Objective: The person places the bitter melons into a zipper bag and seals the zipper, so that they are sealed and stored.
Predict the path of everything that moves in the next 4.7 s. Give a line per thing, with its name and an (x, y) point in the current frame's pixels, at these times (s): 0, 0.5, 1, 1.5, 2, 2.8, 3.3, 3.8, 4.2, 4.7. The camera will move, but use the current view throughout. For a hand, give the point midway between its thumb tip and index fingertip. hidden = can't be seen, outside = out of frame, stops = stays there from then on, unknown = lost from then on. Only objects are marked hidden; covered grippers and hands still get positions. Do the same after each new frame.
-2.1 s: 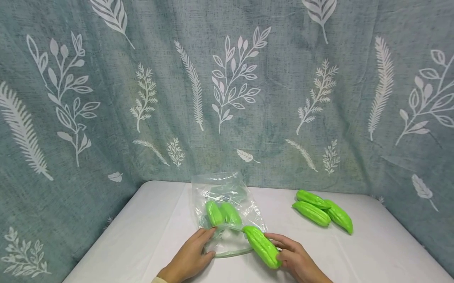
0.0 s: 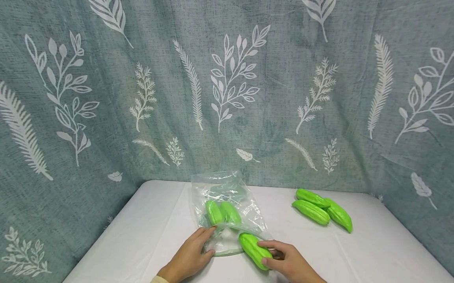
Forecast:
right hand: (263, 246) (263, 245) (262, 246) (261, 247) (260, 246) (259, 246) (260, 247) (262, 250) (260, 255) (260, 256)

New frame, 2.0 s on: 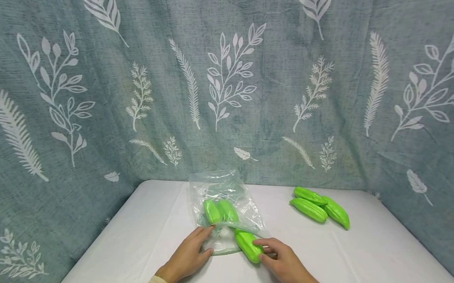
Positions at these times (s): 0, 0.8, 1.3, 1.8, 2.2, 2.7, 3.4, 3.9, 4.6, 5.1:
green bitter melon: (249, 246) (249, 245) (249, 246) (248, 245) (247, 245) (247, 244) (245, 242) (244, 239) (242, 237) (241, 236)
right hand: (258, 245) (257, 244) (258, 246) (260, 249) (258, 253) (258, 254) (257, 253) (253, 254) stops

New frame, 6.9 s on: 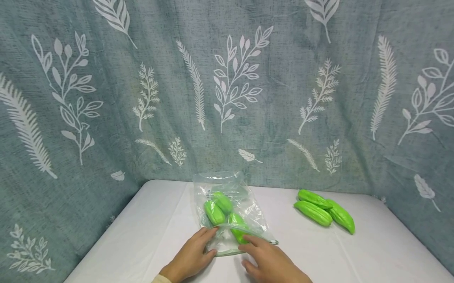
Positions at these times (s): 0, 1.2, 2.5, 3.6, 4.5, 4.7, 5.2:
green bitter melon: (239, 229) (237, 225) (237, 219) stops
right hand: (245, 251) (243, 255) (239, 253) (255, 240) (272, 232) (277, 230) (286, 227)

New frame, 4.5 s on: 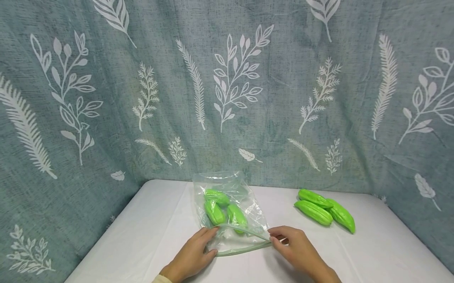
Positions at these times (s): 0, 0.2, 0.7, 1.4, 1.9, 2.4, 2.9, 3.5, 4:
right hand: (272, 232) (277, 230) (286, 226) (305, 220) (318, 218) (326, 216) (327, 213) (323, 210) (323, 211)

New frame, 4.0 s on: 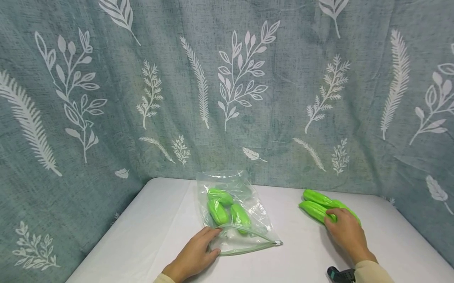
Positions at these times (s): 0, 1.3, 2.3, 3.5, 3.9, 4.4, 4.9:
green bitter melon: (318, 212) (317, 214) (316, 215) (316, 217) (313, 219) (306, 223) (298, 224)
right hand: (328, 212) (328, 214) (328, 216) (326, 217) (322, 218) (316, 222) (305, 222)

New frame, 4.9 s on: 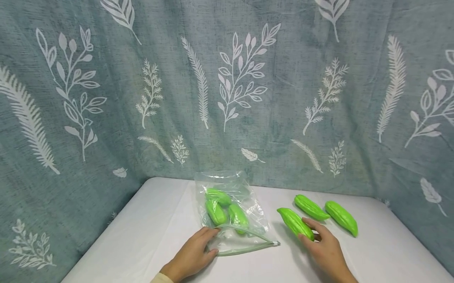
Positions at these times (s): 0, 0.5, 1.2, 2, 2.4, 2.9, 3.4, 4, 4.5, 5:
green bitter melon: (296, 224) (295, 224) (289, 225) (283, 226) (281, 227) (275, 230) (271, 235) (266, 242) (263, 248) (260, 249)
right hand: (302, 222) (300, 223) (295, 224) (291, 227) (289, 227) (284, 231) (281, 235) (278, 242) (274, 248) (269, 251)

